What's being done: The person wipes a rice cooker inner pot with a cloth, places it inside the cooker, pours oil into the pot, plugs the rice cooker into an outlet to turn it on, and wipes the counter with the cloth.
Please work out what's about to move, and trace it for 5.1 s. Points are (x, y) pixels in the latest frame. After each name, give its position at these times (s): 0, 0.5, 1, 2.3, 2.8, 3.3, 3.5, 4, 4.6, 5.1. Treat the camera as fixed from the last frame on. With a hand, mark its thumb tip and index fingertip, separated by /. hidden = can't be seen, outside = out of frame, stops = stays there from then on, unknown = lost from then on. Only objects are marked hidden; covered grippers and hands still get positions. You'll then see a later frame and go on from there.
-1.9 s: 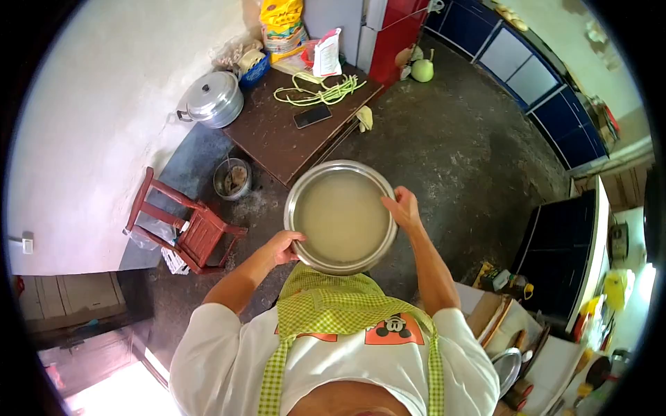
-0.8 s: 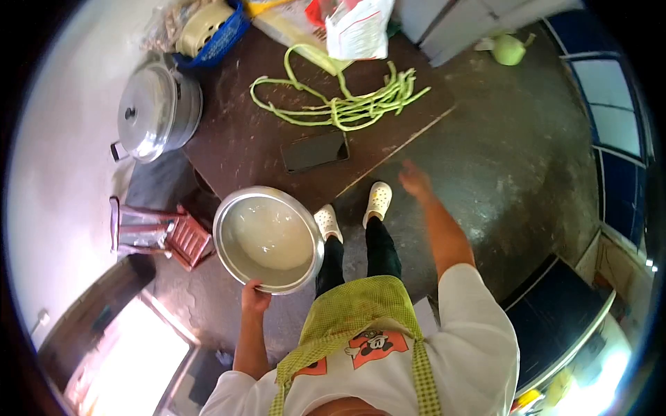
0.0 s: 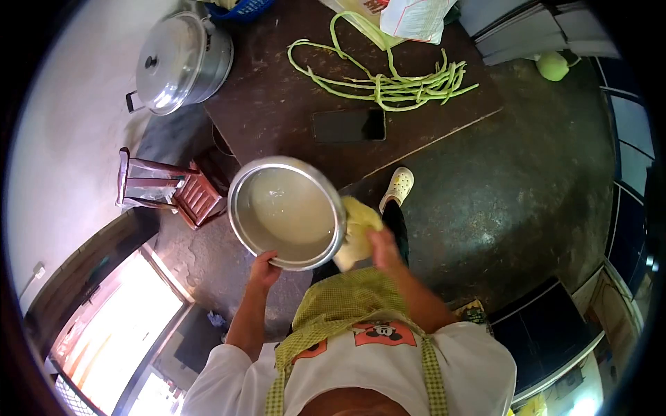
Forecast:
metal rice cooker inner pot: (286, 213) (286, 210) (289, 213) (570, 345) (602, 327) (586, 337) (575, 347) (557, 376) (557, 391) (569, 386)
yellow cloth: (358, 229) (308, 156) (355, 211) (606, 340) (562, 352) (573, 340) (589, 348) (538, 394) (536, 405) (550, 401)
left hand: (274, 250)/(276, 245) (275, 245)/(278, 239) (269, 258)/(268, 252) (537, 360)/(545, 350) (598, 331)/(601, 325) (595, 329)/(594, 326) (589, 342)/(588, 339) (572, 360)/(572, 358) (571, 380)/(571, 379) (583, 374)/(581, 373)
right hand: (370, 229)/(365, 220) (310, 153)/(306, 145) (349, 222)/(341, 211) (584, 345)/(591, 327) (576, 351)/(578, 337) (573, 341)/(582, 337) (569, 352)/(576, 346) (534, 394)/(539, 389) (535, 404)/(539, 401) (551, 399)/(554, 397)

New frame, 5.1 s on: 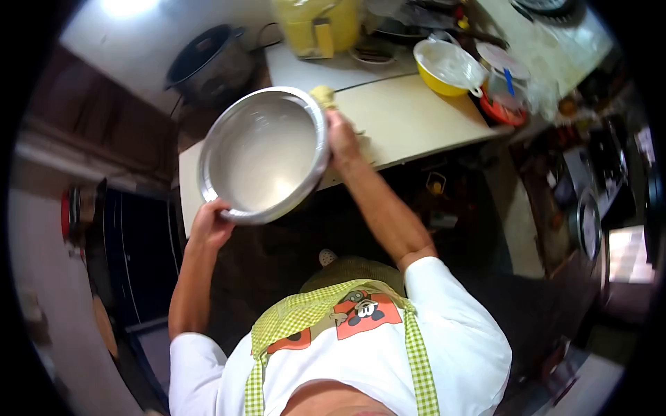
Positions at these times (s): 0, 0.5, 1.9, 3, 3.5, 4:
metal rice cooker inner pot: (264, 156) (219, 185) (240, 142) (250, 151) (240, 145) (251, 140)
yellow cloth: (325, 99) (296, 171) (300, 161) (253, 211) (314, 174) (298, 196)
left hand: (227, 202)/(228, 195) (189, 233)/(189, 227) (188, 153)/(196, 160) (198, 160)/(211, 161) (226, 190)/(243, 189) (208, 161)/(219, 164)
right hand: (329, 112)/(313, 114) (270, 147)/(259, 153) (293, 113)/(294, 104) (243, 208)/(260, 198) (282, 174)/(300, 172) (302, 167)/(316, 156)

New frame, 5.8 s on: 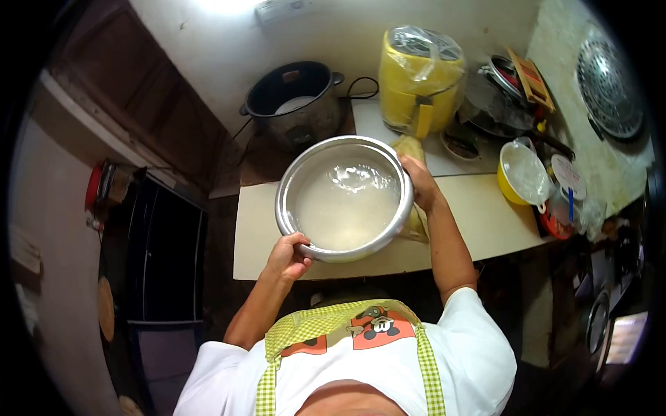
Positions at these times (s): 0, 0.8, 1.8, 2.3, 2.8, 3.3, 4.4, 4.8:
metal rice cooker inner pot: (344, 198) (291, 92) (283, 82) (288, 93) stops
yellow cloth: (412, 166) (408, 192) stops
clear oil bottle with red handle: hidden hidden hidden hidden hidden (500, 302) (500, 302) (521, 340)
red bottle cap: hidden hidden hidden hidden hidden (507, 300) (507, 300) (529, 316)
left hand: (306, 239)/(303, 236) (212, 100)/(211, 105) (241, 90)/(241, 97) (245, 102)/(241, 111) (306, 178)/(293, 179) (401, 282)/(401, 271) (408, 271)/(405, 265) (406, 277)/(401, 273)
right hand: (402, 155)/(392, 160) (370, 53)/(368, 50) (329, 67)/(332, 70) (328, 75)/(340, 78) (391, 290)/(386, 295) (419, 373)/(415, 376) (497, 313)/(497, 316) (519, 342)/(517, 342)

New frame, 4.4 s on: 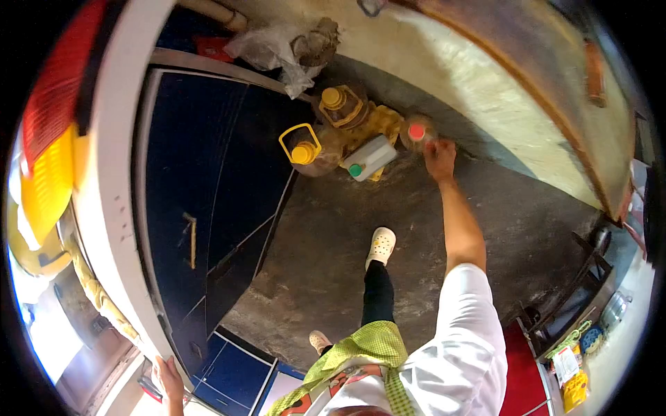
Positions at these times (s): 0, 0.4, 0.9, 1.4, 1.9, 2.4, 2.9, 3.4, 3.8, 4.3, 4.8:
clear oil bottle with red handle: (417, 135) (375, 404) outside (91, 402) (79, 379) (63, 355) (62, 346) (61, 343) (61, 343) (59, 337) (60, 357)
red bottle cap: (416, 131) (326, 348) outside hidden (87, 376) (105, 371) (115, 376) stops
right hand: (424, 143)/(431, 142) (412, 361)/(414, 353) unknown

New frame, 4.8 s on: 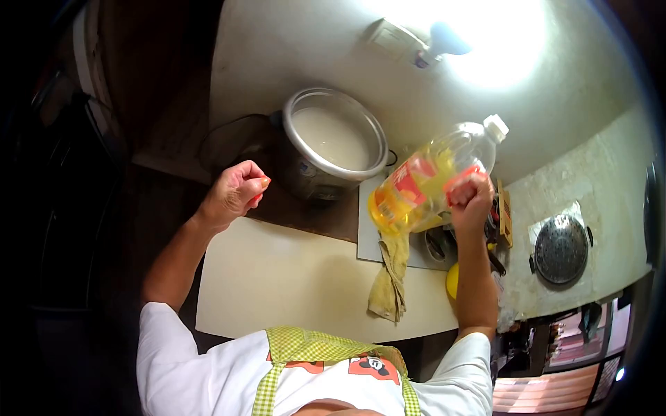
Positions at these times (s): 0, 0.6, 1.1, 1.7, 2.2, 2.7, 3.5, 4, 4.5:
clear oil bottle with red handle: (432, 179) (437, 370) (477, 411) (479, 410) (483, 414) (457, 393) (424, 352) (451, 362) hidden
red bottle cap: (260, 188) (401, 348) (457, 399) (460, 397) (466, 405) (459, 389) (426, 349) (454, 361) hidden
left hand: (268, 178)/(263, 186) (458, 339)/(446, 334) (430, 395)/(440, 393) (448, 396)/(445, 393) (442, 403)/(449, 402) (424, 345)/(436, 343) (412, 343)/(428, 338) (425, 345)/(434, 341) (393, 301)/(398, 288)
right hand: (473, 176)/(476, 189) (438, 367)/(436, 366) (427, 408)/(428, 407) (436, 409)/(437, 408) (438, 413)/(439, 412) (407, 391)/(406, 391) (390, 351)/(388, 350) (375, 391)/(373, 390) (417, 361)/(414, 361)

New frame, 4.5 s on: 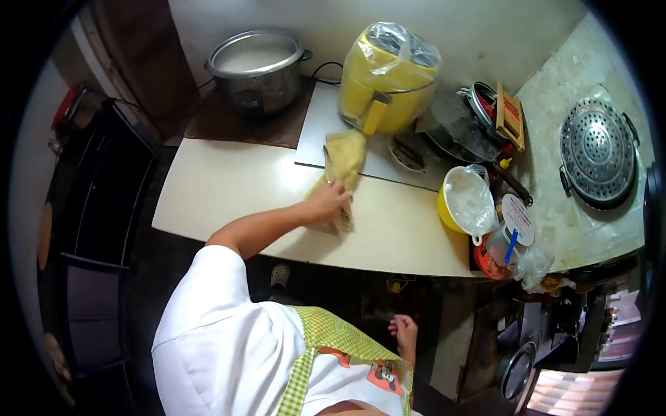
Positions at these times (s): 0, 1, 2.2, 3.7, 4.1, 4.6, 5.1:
yellow cloth: (339, 175) (346, 222) (343, 211) (340, 200) stops
black power cord with plug: (328, 73) (328, 73) (328, 73) (319, 71) (283, 89) (302, 32) (331, 42)
left hand: (339, 214)/(347, 197) (342, 245)/(347, 240) (274, 201)/(277, 203) (261, 98)/(283, 97) (279, 89)/(284, 97) (317, 51)/(319, 55) (280, 87)/(282, 81)
right hand: (398, 317)/(394, 317) (346, 334)/(345, 333) (351, 198)/(367, 179) (322, 41)/(330, 46) (276, 55)/(282, 51) (274, 7)/(293, 6) outside

